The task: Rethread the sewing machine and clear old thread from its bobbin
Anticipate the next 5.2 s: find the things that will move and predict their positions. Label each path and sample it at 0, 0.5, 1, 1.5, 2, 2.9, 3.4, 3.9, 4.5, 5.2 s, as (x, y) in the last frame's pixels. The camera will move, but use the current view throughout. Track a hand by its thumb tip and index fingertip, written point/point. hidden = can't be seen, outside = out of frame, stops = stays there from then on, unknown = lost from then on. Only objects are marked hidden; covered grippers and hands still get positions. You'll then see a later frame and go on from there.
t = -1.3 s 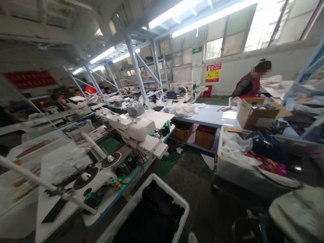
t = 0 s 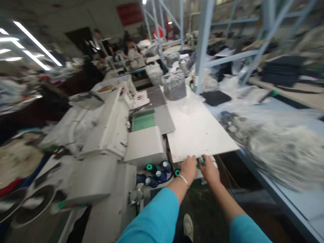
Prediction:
beige thread cone with green core: (201, 163) (156, 190) outside outside outside outside outside stops

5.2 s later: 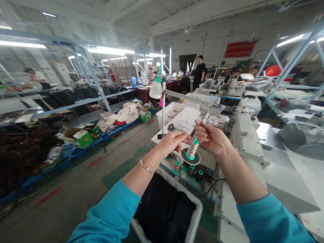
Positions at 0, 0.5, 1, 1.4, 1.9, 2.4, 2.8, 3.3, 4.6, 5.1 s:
left hand: (189, 134)/(192, 141) (187, 136)/(189, 142) (188, 132)/(190, 138) (187, 132)/(191, 138) (187, 131)/(188, 138) (185, 132)/(185, 135) (189, 122)/(189, 127) (207, 127)/(207, 130) (195, 127)/(194, 126) (197, 133)/(196, 134)
right hand: (201, 124)/(198, 122) (201, 140)/(204, 144) (194, 133)/(193, 139) (198, 129)/(195, 134) (200, 129)/(196, 132) (205, 133)/(202, 126) (208, 120)/(210, 128) (210, 130)/(203, 125) (204, 124)/(203, 128) (197, 127)/(199, 130)

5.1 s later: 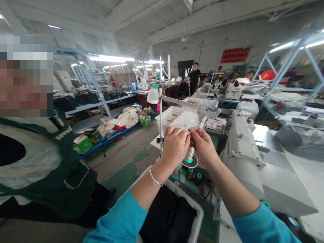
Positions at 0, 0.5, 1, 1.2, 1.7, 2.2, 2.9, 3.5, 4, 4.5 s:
left hand: (190, 135)/(190, 137) (183, 131)/(185, 133) (184, 135)/(185, 131) (182, 136)/(189, 138) (190, 133)/(191, 131) (183, 129)/(182, 131) (173, 129)/(171, 133) (192, 149)/(193, 153) (197, 168)/(198, 171) (198, 174)/(200, 180)
right hand: (190, 129)/(192, 133) (189, 133)/(191, 135) (191, 132)/(192, 136) (192, 131)/(193, 136) (192, 132)/(192, 136) (189, 134)/(188, 136) (192, 130)/(195, 128) (187, 142)/(189, 141) (192, 144)/(192, 141) (207, 156)/(203, 152)

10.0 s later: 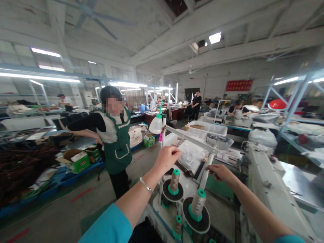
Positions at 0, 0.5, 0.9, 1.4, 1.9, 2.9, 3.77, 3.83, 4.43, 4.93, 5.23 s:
left hand: (180, 152)/(180, 156) (187, 158)/(187, 160) (191, 158)/(189, 161) (165, 199)/(164, 193) (141, 193)/(145, 196) (162, 194)/(161, 187) (165, 163)/(167, 167) (166, 161)/(168, 165) (161, 153)/(163, 154) (166, 166)/(166, 162) (181, 161)/(183, 162)

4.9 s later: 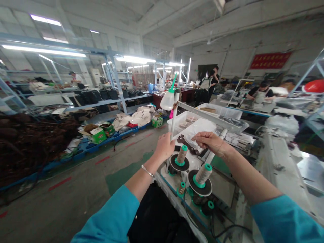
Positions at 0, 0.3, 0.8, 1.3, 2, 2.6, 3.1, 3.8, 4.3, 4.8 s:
left hand: (177, 141)/(177, 137) (194, 137)/(195, 139) (186, 116)/(187, 118) (188, 113)/(189, 116) (192, 110)/(191, 115) (190, 118)/(190, 115) (202, 129)/(202, 131) (198, 136)/(199, 140) (192, 141)/(191, 145) (184, 135)/(184, 136)
right hand: (194, 137)/(192, 140) (194, 134)/(196, 138) (199, 118)/(197, 121) (198, 113)/(198, 115) (196, 111)/(193, 110) (202, 119)/(202, 122) (214, 126)/(213, 133) (207, 129)/(205, 131) (207, 162)/(207, 131) (188, 134)/(188, 140)

